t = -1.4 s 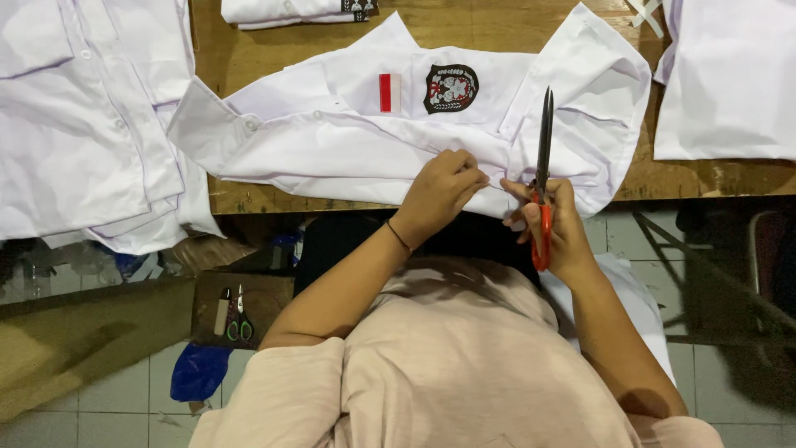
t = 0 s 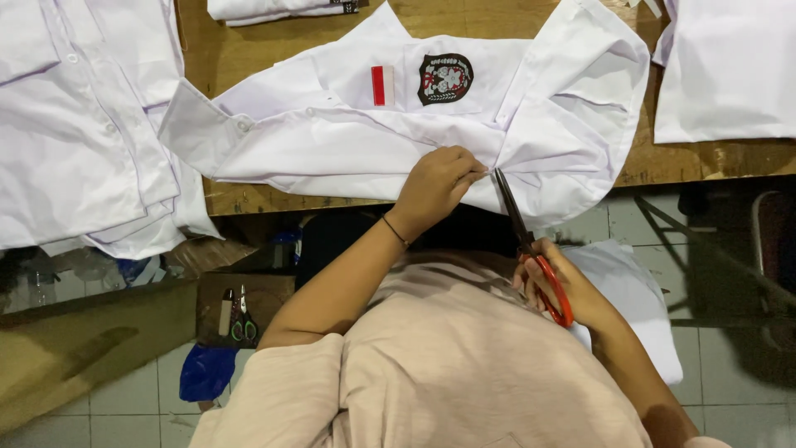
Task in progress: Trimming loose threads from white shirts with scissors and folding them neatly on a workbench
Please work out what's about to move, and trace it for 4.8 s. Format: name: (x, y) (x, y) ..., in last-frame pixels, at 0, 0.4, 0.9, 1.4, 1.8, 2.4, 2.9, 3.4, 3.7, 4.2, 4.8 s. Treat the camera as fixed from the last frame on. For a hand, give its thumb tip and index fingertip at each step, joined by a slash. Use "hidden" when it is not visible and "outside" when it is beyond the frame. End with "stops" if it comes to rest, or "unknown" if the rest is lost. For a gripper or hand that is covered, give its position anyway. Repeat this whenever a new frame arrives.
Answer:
red-handled scissors: (527, 245) (520, 243) (508, 242) (581, 200) (540, 100) (593, 155) (565, 241) (552, 228) (546, 225) (544, 223) (560, 222)
left hand: (478, 173)/(481, 173) (478, 170)/(478, 167) (474, 168)/(472, 167) (474, 163)/(484, 161) (482, 170)/(491, 162) (492, 172)/(500, 155) (479, 186)/(482, 172) (472, 182)/(474, 181) (476, 189)/(482, 175) (478, 189)/(481, 176) (465, 174)/(464, 178)
right hand: (527, 259)/(517, 255) (527, 255)/(502, 253) (512, 249)/(491, 259) (576, 216)/(553, 201) (543, 106)/(530, 119) (574, 163)/(573, 164) (551, 250)/(551, 243) (549, 258)/(583, 233) (547, 248)/(580, 248) (545, 248)/(579, 251) (547, 250)/(584, 232)

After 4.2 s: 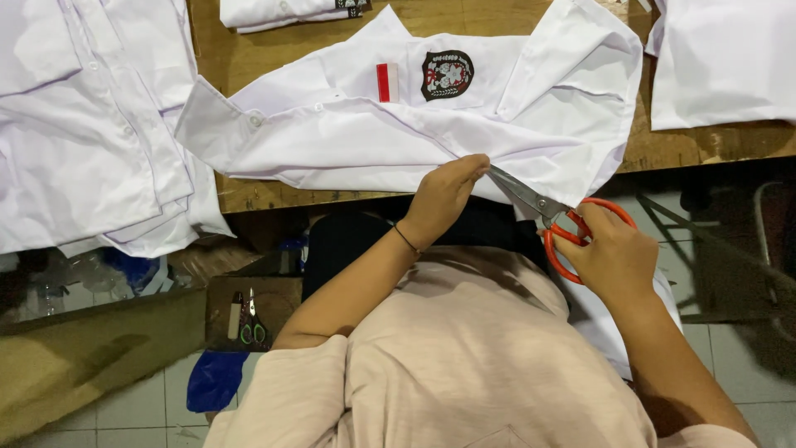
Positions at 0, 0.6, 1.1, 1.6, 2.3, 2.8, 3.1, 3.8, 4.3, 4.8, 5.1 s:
red-handled scissors: (550, 208) (565, 205) (544, 201) (469, 132) (454, 121) (450, 133) (450, 134) (452, 137) (449, 146) (479, 158) (498, 148)
white shirt with badge and flag patch: (427, 117) (426, 116) (422, 116) (413, 117) (396, 126) (381, 132) (380, 132) (396, 127) (409, 122) stops
left hand: (484, 175)/(486, 162) (471, 157)/(470, 163) (371, 127)/(364, 106) (290, 151)/(286, 113) (263, 180)/(272, 185) (243, 197)/(241, 197) (252, 205)/(229, 204) (320, 182)/(317, 193) (376, 159)/(387, 163) (356, 143)/(376, 148) (419, 136)/(411, 125)
right hand: (552, 232)/(585, 232) (553, 233)/(589, 214) (532, 219)/(552, 206) (449, 139)/(459, 139) (443, 126)/(446, 129) (442, 137)/(442, 140) (438, 139)/(439, 141) (439, 142)/(441, 142) (439, 157)/(441, 149) (471, 170)/(472, 152) (486, 158)/(487, 150)

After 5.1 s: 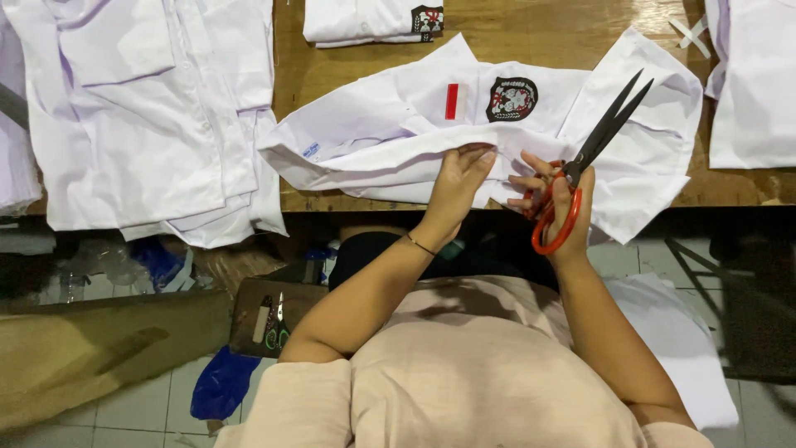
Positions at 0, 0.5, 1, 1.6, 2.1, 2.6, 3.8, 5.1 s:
red-handled scissors: (573, 169) (578, 187) (565, 205) (569, 203) (569, 199) (569, 198) (653, 179) (629, 179)
white shirt with badge and flag patch: (489, 137) (495, 134) (496, 133) (493, 133) (491, 133) (491, 133) (501, 126) (504, 131)
left hand: (491, 153)/(479, 143) (516, 149)/(496, 142) (519, 151)/(518, 157) (518, 159)/(516, 158) (511, 166)/(513, 159) (508, 167)/(514, 165) (478, 107)/(474, 99) (553, 197)/(553, 196)
right hand: (563, 178)/(560, 171) (555, 203)/(574, 190) (540, 221)/(586, 207) (559, 220)/(595, 198) (550, 213)/(595, 191) (555, 209)/(595, 192) (638, 185)/(645, 189) (610, 192)/(627, 188)

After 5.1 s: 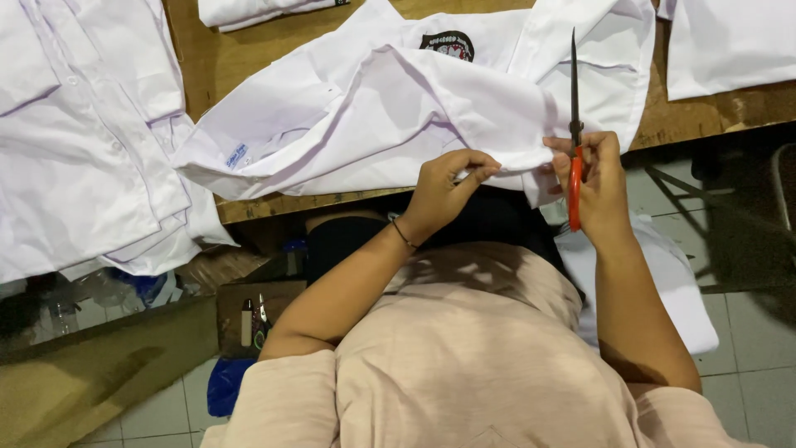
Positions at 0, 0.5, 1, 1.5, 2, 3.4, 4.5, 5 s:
red-handled scissors: (576, 134) (575, 196) (571, 209) (549, 227) (540, 222) (511, 206) (554, 182) (549, 167)
left hand: (495, 169)/(496, 168) (488, 151)/(486, 152) (478, 161)/(476, 164) (477, 142)/(476, 144) (486, 136)/(485, 140) (483, 144)/(484, 148) (501, 172)/(506, 141) (491, 195)/(502, 183)
right hand: (556, 153)/(575, 144) (556, 229)/(591, 198) (563, 242)/(592, 203) (546, 244)/(549, 225) (539, 233)/(535, 234) (516, 216)/(504, 227) (549, 192)/(542, 193) (508, 187)/(539, 177)

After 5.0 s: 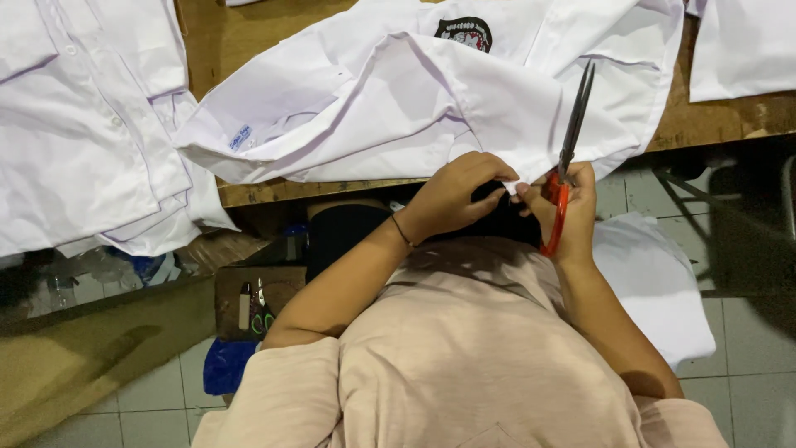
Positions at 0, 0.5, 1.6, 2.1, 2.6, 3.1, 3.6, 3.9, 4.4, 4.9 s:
red-handled scissors: (563, 164) (565, 162) (595, 191) (579, 194) (577, 200) (588, 190) (574, 190) (566, 194) (540, 223) (544, 248)
left hand: (503, 191)/(516, 179) (508, 187)/(508, 173) (487, 152)/(491, 152) (488, 154)/(489, 158) (491, 155)/(493, 157) (479, 150)/(469, 167) (503, 201)/(505, 187) (492, 180)/(492, 189) (494, 172)/(496, 171) (494, 154)/(497, 158)
right hand: (519, 184)/(552, 175) (521, 174)/(552, 167) (576, 224)/(621, 189) (595, 223)/(622, 191) (579, 230)/(607, 198) (571, 225)/(613, 196) (556, 219)/(586, 203) (551, 222)/(575, 203) (535, 245)/(542, 230) (536, 264)/(544, 246)

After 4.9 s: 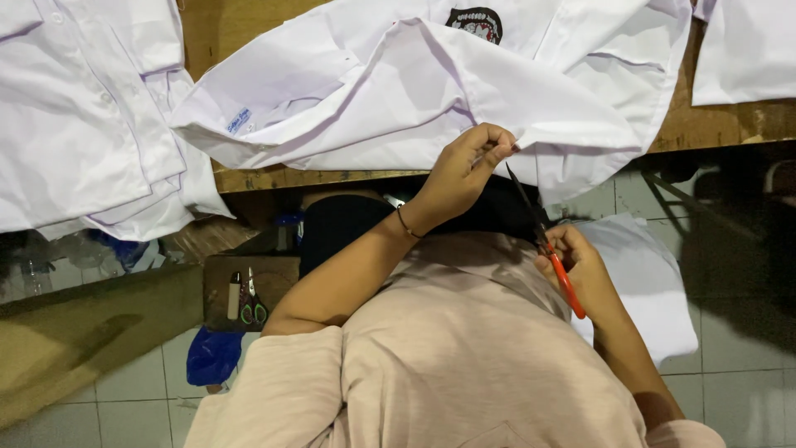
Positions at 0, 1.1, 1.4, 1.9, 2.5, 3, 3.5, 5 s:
red-handled scissors: (545, 243) (529, 220) (528, 217) (555, 176) outside outside outside outside
white shirt with badge and flag patch: (451, 82) (453, 82) (454, 81) (450, 81) (456, 85) (456, 85) (456, 85) (400, 85)
left hand: (506, 145)/(508, 149) (506, 161)/(506, 168) (505, 159)/(506, 164) (474, 135)/(479, 113) (490, 44)/(497, 26) outside outside (153, 136)/(169, 126)
right hand: (536, 258)/(544, 241) (523, 230)/(521, 239) (525, 230)/(522, 236) (540, 203)/(567, 185) (530, 34)/outside outside outside outside

